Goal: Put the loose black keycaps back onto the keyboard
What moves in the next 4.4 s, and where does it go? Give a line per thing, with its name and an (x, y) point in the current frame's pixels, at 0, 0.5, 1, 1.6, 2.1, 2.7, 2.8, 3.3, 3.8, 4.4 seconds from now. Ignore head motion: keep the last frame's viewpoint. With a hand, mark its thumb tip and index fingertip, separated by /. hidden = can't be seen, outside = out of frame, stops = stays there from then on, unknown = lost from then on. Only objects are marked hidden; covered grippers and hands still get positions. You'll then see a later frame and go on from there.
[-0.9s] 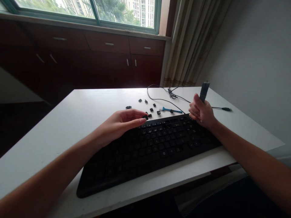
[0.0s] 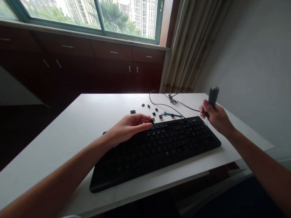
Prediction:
dark handheld keycap puller tool: (211, 102) (220, 103) (222, 109) (205, 123) (188, 119) (171, 143) (167, 144) (197, 129) (205, 126) (208, 126)
black keycap: (151, 122) (151, 122) (151, 122) (152, 122) (154, 124) (162, 118) stops
left hand: (153, 124)/(154, 122) (154, 124)/(153, 122) (153, 125)/(153, 122) (152, 127)/(154, 122) (153, 130)/(156, 123) (154, 130)/(157, 124) (154, 131)/(157, 125) (149, 126)/(152, 125) (122, 111)/(120, 112) (134, 118)/(132, 120)
right hand: (204, 105)/(203, 113) (206, 103)/(202, 104) (203, 110)/(197, 107) (196, 125)/(192, 122) (180, 121)/(178, 119) (160, 135)/(150, 125) (159, 137)/(150, 128) (182, 127)/(179, 123) (195, 127)/(193, 125) (198, 127)/(194, 125)

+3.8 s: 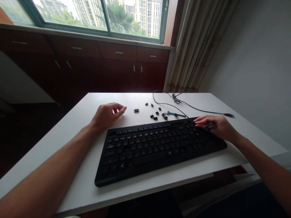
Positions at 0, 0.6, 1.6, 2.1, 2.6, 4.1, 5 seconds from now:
dark handheld keycap puller tool: (211, 127) (214, 127) (214, 126) (215, 129) (225, 102) (210, 111) (174, 113)
left hand: (126, 109)/(125, 111) (138, 116)/(136, 119) (157, 141)/(152, 142) stops
right hand: (200, 128)/(197, 125) (203, 127)/(199, 125) (202, 127)/(198, 125) (203, 128)/(198, 125) (212, 100)/(208, 93) (207, 97)/(211, 114) (166, 119)/(170, 118)

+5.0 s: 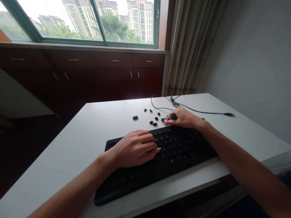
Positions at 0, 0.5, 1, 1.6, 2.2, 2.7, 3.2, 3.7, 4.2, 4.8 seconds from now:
dark handheld keycap puller tool: (173, 117) (175, 123) (172, 129) (176, 131) (188, 109) (187, 111) (177, 120) (183, 114) (195, 104) (179, 115)
black keycap: (165, 122) (160, 125) (155, 129) (159, 130) (178, 108) (177, 110) (170, 121) (171, 124) stops
left hand: (156, 150)/(154, 151) (155, 136)/(158, 126) (156, 135)/(158, 125) (155, 133)/(157, 126) (155, 132)/(157, 126) stops
right hand: (166, 124)/(170, 122) (164, 128)/(165, 127) (160, 131)/(158, 131) (164, 135)/(157, 129) (179, 111)/(178, 107) (178, 113)/(176, 110) (171, 123)/(169, 120) (176, 116)/(177, 115) (184, 105)/(185, 106) (173, 118)/(171, 116)

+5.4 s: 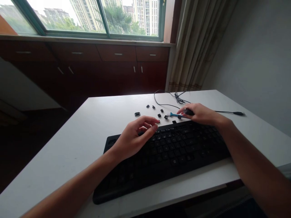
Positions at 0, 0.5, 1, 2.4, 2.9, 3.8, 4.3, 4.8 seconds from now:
dark handheld keycap puller tool: (188, 112) (185, 114) (184, 113) (182, 113) (173, 113) (172, 127) (171, 128) (180, 115)
black keycap: (166, 117) (166, 117) (166, 117) (166, 117) (166, 117) (159, 124) (158, 125) (169, 115)
black keycap: (180, 117) (180, 116) (177, 114) (126, 118) (134, 119) (151, 123) (153, 124) (153, 121)
left hand: (157, 129)/(160, 124) (157, 128)/(158, 123) (158, 129)/(159, 123) (132, 106)/(132, 101) (134, 107)/(136, 101) (154, 126)/(154, 120) (155, 128)/(153, 122) (153, 122)/(152, 120)
right hand: (183, 116)/(178, 115) (180, 118)/(179, 116) (176, 116)/(175, 113) (174, 114)/(174, 111) (166, 119)/(167, 116) (162, 128)/(156, 121) (162, 129)/(155, 122) (169, 120)/(167, 114)

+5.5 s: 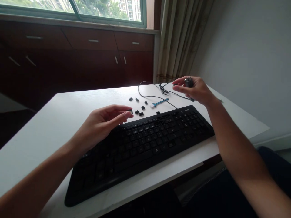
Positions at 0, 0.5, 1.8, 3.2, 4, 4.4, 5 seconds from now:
dark handheld keycap puller tool: (189, 84) (190, 83) (158, 103) (204, 133) (222, 128) (226, 131) (227, 134)
black keycap: (158, 113) (158, 113) (158, 112) (164, 108) stops
black keycap: (175, 85) (176, 85) hidden (185, 124) (207, 125) stops
black keycap: (130, 112) (129, 111) (119, 110) hidden (119, 114) stops
left hand: (130, 114)/(131, 110) (130, 115)/(130, 109) (123, 115)/(121, 111) (136, 129)/(140, 126) stops
right hand: (174, 88)/(173, 84) (175, 90)/(174, 86) (158, 114)/(163, 112) (189, 130)/(183, 121) (207, 130)/(207, 122) (212, 131)/(206, 123) (211, 133)/(207, 126)

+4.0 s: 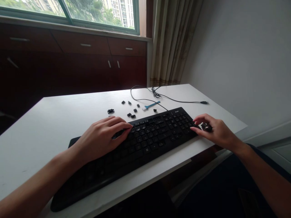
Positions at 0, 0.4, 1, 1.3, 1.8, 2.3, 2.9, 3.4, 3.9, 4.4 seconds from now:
dark handheld keycap puller tool: (206, 127) (209, 129) (210, 132) (209, 136) (207, 139) (208, 138) (228, 124) (216, 114) (195, 101) (159, 105)
left hand: (127, 132)/(132, 129) (127, 132)/(132, 129) (126, 133)/(133, 129) (126, 133)/(133, 129) (127, 132)/(132, 129) (128, 132)/(133, 129) (127, 132)/(132, 129) (127, 133)/(132, 129) (126, 129)/(131, 126) (100, 119)/(96, 120)
right hand: (193, 129)/(194, 122) (198, 130)/(192, 123) (197, 132)/(193, 125) (198, 135)/(194, 129) (200, 134)/(194, 129) (200, 134)/(193, 129) (213, 116)/(218, 128) (204, 102)/(213, 121) (181, 98)/(188, 108) (153, 111)/(157, 111)

